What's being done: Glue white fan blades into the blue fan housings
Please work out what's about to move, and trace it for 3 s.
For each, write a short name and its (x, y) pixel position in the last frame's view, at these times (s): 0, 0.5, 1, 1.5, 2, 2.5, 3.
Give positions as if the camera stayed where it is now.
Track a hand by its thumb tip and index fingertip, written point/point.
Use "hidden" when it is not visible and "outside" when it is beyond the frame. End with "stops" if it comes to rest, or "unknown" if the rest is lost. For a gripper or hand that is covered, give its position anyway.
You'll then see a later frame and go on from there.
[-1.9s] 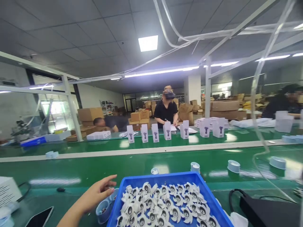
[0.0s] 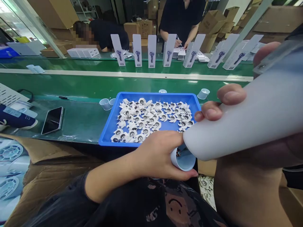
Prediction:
white glue dispenser bottle: (256, 113) (243, 119) (237, 121) (237, 121) (237, 121) (237, 121) hidden
light blue fan housing: (183, 158) (123, 125) (126, 127) (126, 129) (125, 129) (131, 139) (133, 147)
white fan blade: hidden hidden hidden (165, 126) (166, 127) (156, 131) hidden
left hand: (196, 176)/(188, 154) (139, 131)/(135, 118) (138, 134)/(136, 121) (138, 136)/(136, 122) (138, 136)/(135, 123) (142, 153)/(141, 127) (145, 146)/(147, 132)

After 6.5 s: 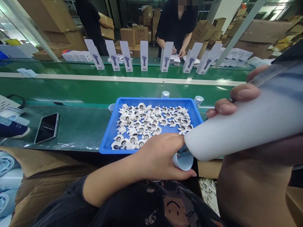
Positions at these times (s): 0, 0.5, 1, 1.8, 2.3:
light blue fan housing: (183, 159) (140, 131) (131, 131) (134, 134) (131, 128)
left hand: (193, 177)/(190, 150) (148, 137)/(146, 122) (137, 135)/(135, 124) (138, 139)/(137, 128) (133, 134)/(129, 120)

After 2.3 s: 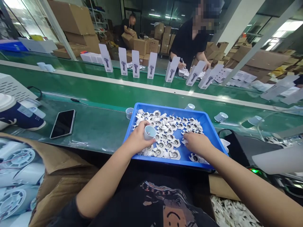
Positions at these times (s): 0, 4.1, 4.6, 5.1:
white glue dispenser bottle: (280, 160) outside (285, 154) (260, 156)
light blue fan housing: (150, 133) (191, 109) stops
light blue fan housing: (130, 113) (211, 174) (154, 134) (152, 135)
left hand: (153, 139)/(149, 126) (230, 193)/(219, 165) (167, 141)/(162, 125) (160, 140)/(156, 128)

